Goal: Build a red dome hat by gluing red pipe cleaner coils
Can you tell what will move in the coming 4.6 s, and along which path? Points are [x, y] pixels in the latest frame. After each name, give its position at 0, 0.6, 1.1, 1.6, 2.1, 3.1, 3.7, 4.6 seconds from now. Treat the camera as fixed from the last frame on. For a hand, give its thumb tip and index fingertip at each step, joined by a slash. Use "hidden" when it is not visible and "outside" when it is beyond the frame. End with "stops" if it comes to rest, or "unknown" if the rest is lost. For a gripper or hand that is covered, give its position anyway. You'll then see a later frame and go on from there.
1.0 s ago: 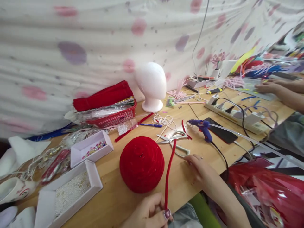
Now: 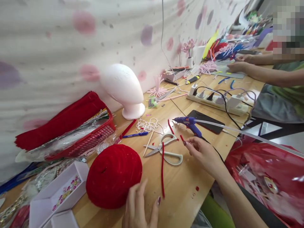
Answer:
short red pipe cleaner piece: [182, 139] [161, 167] [153, 173] [150, 185] [145, 195] [139, 196] [145, 221] [141, 210]
left hand: [149, 195]/[145, 179] [164, 176]/[162, 158] [153, 180]/[152, 162] [149, 194]/[149, 171] [145, 199]/[146, 176] [132, 202]/[136, 200] outside/[137, 191] [143, 223]/[138, 206]
right hand: [183, 140]/[184, 145] [164, 171]/[164, 175] [155, 174]/[155, 179] [153, 165]/[157, 175] [136, 186]/[139, 189] [137, 193]/[146, 202] [141, 213]/[153, 215] [141, 221]/[148, 214]

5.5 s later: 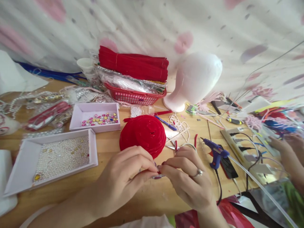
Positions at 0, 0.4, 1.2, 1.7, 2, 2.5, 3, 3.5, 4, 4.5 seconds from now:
short red pipe cleaner piece: [159, 169] [156, 139] [155, 149] [155, 150] [156, 150] [159, 148] hidden hidden hidden hidden
left hand: [152, 171]/[157, 176] [147, 139]/[152, 138] [152, 164]/[148, 135] [148, 165]/[154, 152] [148, 165]/[154, 151] [147, 163]/[153, 150] [146, 164]/[153, 152] stops
right hand: [171, 172]/[158, 171] [165, 143]/[159, 143] [164, 152]/[159, 155] [162, 154]/[158, 157] [163, 152]/[157, 155] [170, 149]/[162, 149] [167, 154]/[161, 147] [160, 163]/[159, 147] [164, 164]/[162, 149] [162, 162]/[160, 148]

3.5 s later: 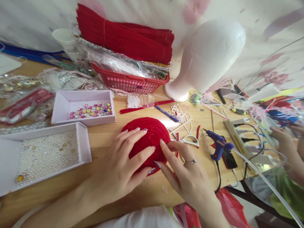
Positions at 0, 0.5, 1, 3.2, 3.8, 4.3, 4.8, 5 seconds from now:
white-handled scissors: [186, 141] [186, 141] [186, 141] [233, 136] [226, 141] [234, 150] [212, 141] [224, 159]
long red pipe cleaner piece: [177, 152] [177, 152] [177, 152] [177, 152] [177, 152] [173, 114] [168, 58] [188, 100]
short red pipe cleaner piece: hidden hidden hidden [187, 224] [247, 194] [254, 167] [244, 161] [240, 159]
left hand: [145, 161]/[154, 148] [147, 160]/[157, 146] [145, 161]/[156, 148] [182, 226]/[169, 217] [256, 201]/[223, 179] [258, 167]/[231, 158] [254, 64]/[204, 70] [222, 84]/[198, 83]
right hand: [162, 161]/[160, 143] [166, 162]/[164, 146] [163, 159]/[162, 145] [235, 150]/[235, 147] [224, 151]/[235, 143] [233, 163]/[250, 155] [211, 142]/[216, 142] [224, 157]/[219, 155]

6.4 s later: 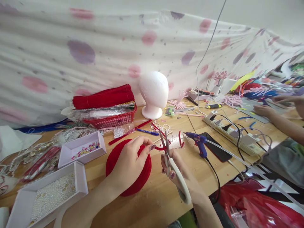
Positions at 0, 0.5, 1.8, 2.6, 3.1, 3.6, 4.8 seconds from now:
white-handled scissors: [172, 163] [172, 167] [174, 187] stops
left hand: [150, 144]/[153, 147] [150, 146]/[153, 149] [117, 166]/[121, 170] [105, 196]/[100, 198] [55, 226]/[61, 209] [99, 187]/[99, 175] [113, 191]/[102, 154]
right hand: [170, 171]/[165, 164] [168, 170]/[168, 168] [146, 168]/[147, 154] [174, 155]/[175, 154] [135, 181]/[134, 186] [171, 164]/[168, 160] [148, 140]/[148, 143]

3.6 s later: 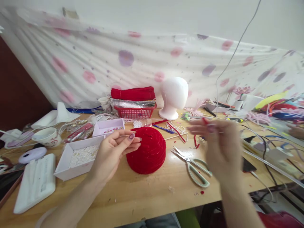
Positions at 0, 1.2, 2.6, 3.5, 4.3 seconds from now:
red coiled dome hat: [146, 150] [145, 151] [153, 170] [156, 172] [154, 172]
left hand: [138, 136]/[133, 135] [140, 153]/[133, 125] [148, 171]/[148, 139] [146, 167]/[151, 155] [144, 166]/[151, 156]
right hand: [195, 129]/[192, 128] [170, 123]/[168, 128] [167, 155]/[157, 156] [169, 157]/[164, 155] [163, 165]/[159, 155]

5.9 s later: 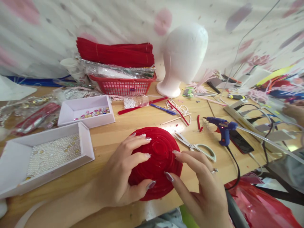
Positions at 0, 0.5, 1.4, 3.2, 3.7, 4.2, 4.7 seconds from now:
red coiled dome hat: [154, 163] [153, 164] [153, 166] [152, 161] [149, 160] stops
blue hot glue gun: [223, 128] [223, 128] [223, 128] [302, 187] [230, 173] [223, 172] [228, 176]
left hand: [148, 175]/[151, 158] [148, 174]/[154, 156] [146, 167]/[153, 155] [139, 191]/[154, 189] [143, 191]/[155, 189] [144, 188]/[156, 186] [142, 190]/[157, 189]
right hand: [174, 171]/[172, 155] [176, 172]/[167, 158] [170, 159]/[169, 164] unknown

